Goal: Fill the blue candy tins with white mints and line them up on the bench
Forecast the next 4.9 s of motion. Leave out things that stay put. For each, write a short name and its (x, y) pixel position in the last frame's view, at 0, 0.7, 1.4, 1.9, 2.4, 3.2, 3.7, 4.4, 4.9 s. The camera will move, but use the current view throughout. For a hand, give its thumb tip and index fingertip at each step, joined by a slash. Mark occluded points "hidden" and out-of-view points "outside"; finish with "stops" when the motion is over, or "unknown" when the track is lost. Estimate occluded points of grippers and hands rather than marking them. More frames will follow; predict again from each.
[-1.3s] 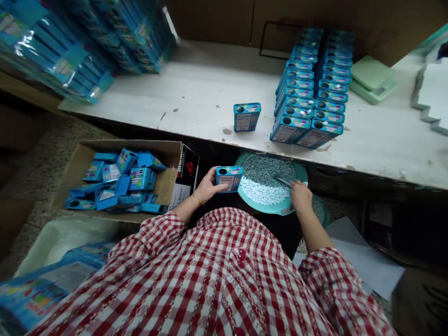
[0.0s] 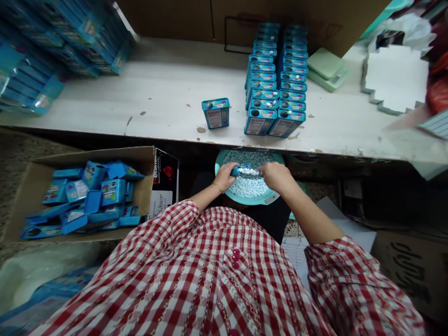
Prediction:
narrow metal scoop: (252, 172) (239, 177) (246, 170) (251, 176) (245, 174) (257, 169) (240, 182) (244, 170) (256, 174)
blue candy tin: (239, 171) (220, 163) (235, 169) (225, 164) (221, 162) (232, 166) (222, 162) (234, 167) (225, 166)
left hand: (235, 177)/(241, 167) (221, 170)/(216, 160) (230, 175)/(235, 164) (222, 171)/(222, 161) (221, 168)/(217, 158) (227, 173)/(229, 162) (221, 168)/(218, 159) (228, 174)/(233, 163) (221, 172)/(222, 162)
right hand: (265, 173)/(258, 175) (243, 180)/(238, 179) (260, 171)/(253, 172) (261, 178)/(256, 177) (255, 181)/(249, 179) (271, 172)/(262, 170) (247, 185)/(240, 183) (258, 172)/(250, 173) (269, 178)/(261, 176)

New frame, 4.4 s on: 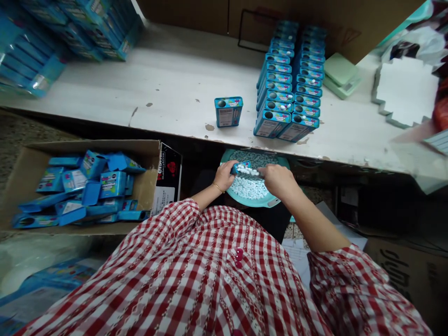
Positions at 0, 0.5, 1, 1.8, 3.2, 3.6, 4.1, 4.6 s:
narrow metal scoop: (252, 172) (261, 175) (250, 178) (265, 175) (260, 180) stops
blue candy tin: (240, 168) (232, 166) (225, 163) (236, 168) (236, 101) stops
blue candy tin: (126, 163) (126, 163) (126, 163) (126, 163) (126, 163) (122, 163) (129, 159) (166, 152)
left hand: (233, 174)/(239, 164) (227, 172)/(229, 162) (223, 170)/(223, 159) (227, 175)/(235, 164) (227, 118)/(217, 100) (131, 155)/(114, 154) (133, 158)/(120, 150) (149, 159)/(161, 152)
right hand: (266, 175)/(257, 176) (273, 181)/(265, 178) (259, 184)/(253, 181) (281, 180)/(270, 176) (268, 187)/(262, 185) (265, 187)/(263, 185) (265, 188)/(260, 187) (265, 185)/(261, 183)

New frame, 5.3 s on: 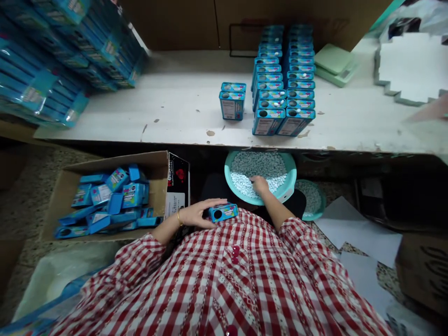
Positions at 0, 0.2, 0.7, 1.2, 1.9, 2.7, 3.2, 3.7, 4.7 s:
narrow metal scoop: (249, 178) (252, 176) (266, 169) (264, 169) (254, 179) (261, 169) (251, 182) (261, 170) (271, 166)
blue candy tin: (223, 214) (224, 197) (241, 169) (244, 170) (231, 160) (242, 169) (239, 165) stops
left hand: (216, 226)/(227, 203) (224, 204)/(226, 191) (243, 175)/(244, 164) (244, 175)/(244, 165) (233, 166)/(229, 159) (242, 174)/(243, 164) (238, 171)/(236, 161) stops

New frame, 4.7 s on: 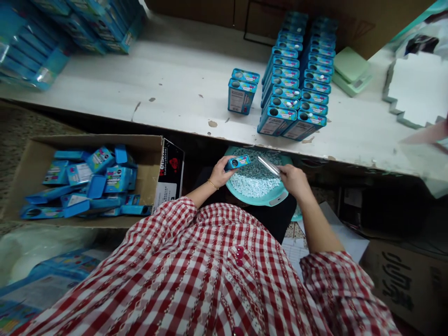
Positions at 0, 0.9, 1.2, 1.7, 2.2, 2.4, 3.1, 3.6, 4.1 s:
narrow metal scoop: (270, 167) (257, 172) (257, 171) (265, 178) (247, 180) (257, 178) (270, 176) (266, 184) (259, 180)
blue candy tin: (238, 162) (239, 164) (240, 166) (238, 167) (230, 161) (229, 162) (244, 159) (241, 112) (236, 106)
left hand: (237, 169)/(236, 159) (238, 169)/(239, 159) (238, 172)/(241, 162) (233, 171)/(236, 161) (230, 167)/(227, 157) (229, 168)/(227, 158) (237, 164)/(243, 153) (239, 118)/(235, 104) (158, 131)/(139, 120)
right hand: (279, 174)/(271, 170) (270, 178)/(260, 176) (270, 176)/(263, 176) (277, 182)/(270, 178) (257, 184)/(250, 182) (268, 182)/(260, 179) (285, 182)/(276, 177) (276, 188)/(269, 184) (267, 187)/(266, 184)

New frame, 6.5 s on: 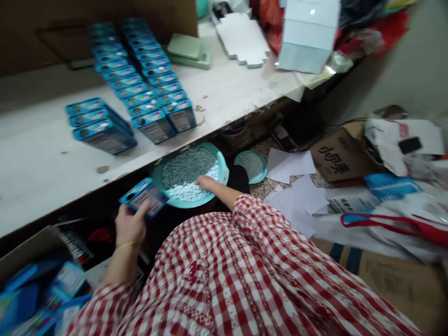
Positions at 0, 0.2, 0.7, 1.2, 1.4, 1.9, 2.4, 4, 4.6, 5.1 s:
narrow metal scoop: (195, 182) (196, 179) (186, 173) (185, 170) (199, 167) (192, 185) (178, 174) (195, 179) (175, 177) (187, 172)
blue candy tin: (144, 199) (153, 181) (175, 178) (174, 179) (162, 180) (158, 179) (170, 179) (158, 180) (172, 179) (169, 177)
left hand: (152, 202)/(143, 187) (158, 186)/(149, 182) (174, 185)/(172, 174) (173, 186)/(170, 176) (164, 187)/(157, 179) (163, 184)/(154, 179) (170, 186)/(167, 175) (161, 186)/(152, 180) (171, 188)/(169, 175) (169, 185)/(165, 175)
right hand: (202, 184)/(197, 187) (206, 176)/(202, 179) (201, 166)/(195, 169) (196, 164)/(196, 164) (208, 164)/(206, 166) (202, 184)/(198, 185) (191, 168)/(188, 172) (204, 177)/(199, 179) (185, 169)/(186, 169) (197, 167)/(195, 168)

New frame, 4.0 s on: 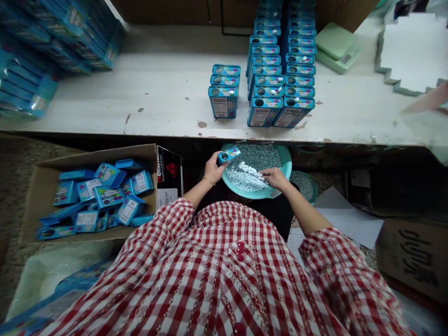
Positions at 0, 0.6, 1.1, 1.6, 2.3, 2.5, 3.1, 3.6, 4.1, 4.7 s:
narrow metal scoop: (253, 173) (249, 165) (258, 166) (246, 177) (250, 163) (248, 163) (269, 164) (269, 164) (255, 173) (253, 176)
blue candy tin: (228, 156) (238, 162) (237, 159) (230, 158) (237, 162) (239, 162) (243, 162) (240, 163) (237, 150) (226, 110)
left hand: (228, 163)/(224, 153) (233, 168)/(237, 157) (233, 166)/(235, 156) (227, 165)/(227, 154) (233, 167)/(236, 157) (233, 168)/(237, 157) (243, 169)/(241, 159) (235, 168)/(237, 159) (234, 157)/(230, 145) (224, 117)/(217, 101)
right hand: (263, 177)/(255, 175) (264, 164)/(260, 163) (273, 168)/(267, 167) (253, 179)/(248, 179) (265, 164)/(260, 168) (261, 163)/(258, 164) (281, 166)/(274, 166) (280, 166)/(275, 166) (267, 175)/(261, 175) (264, 178)/(256, 176)

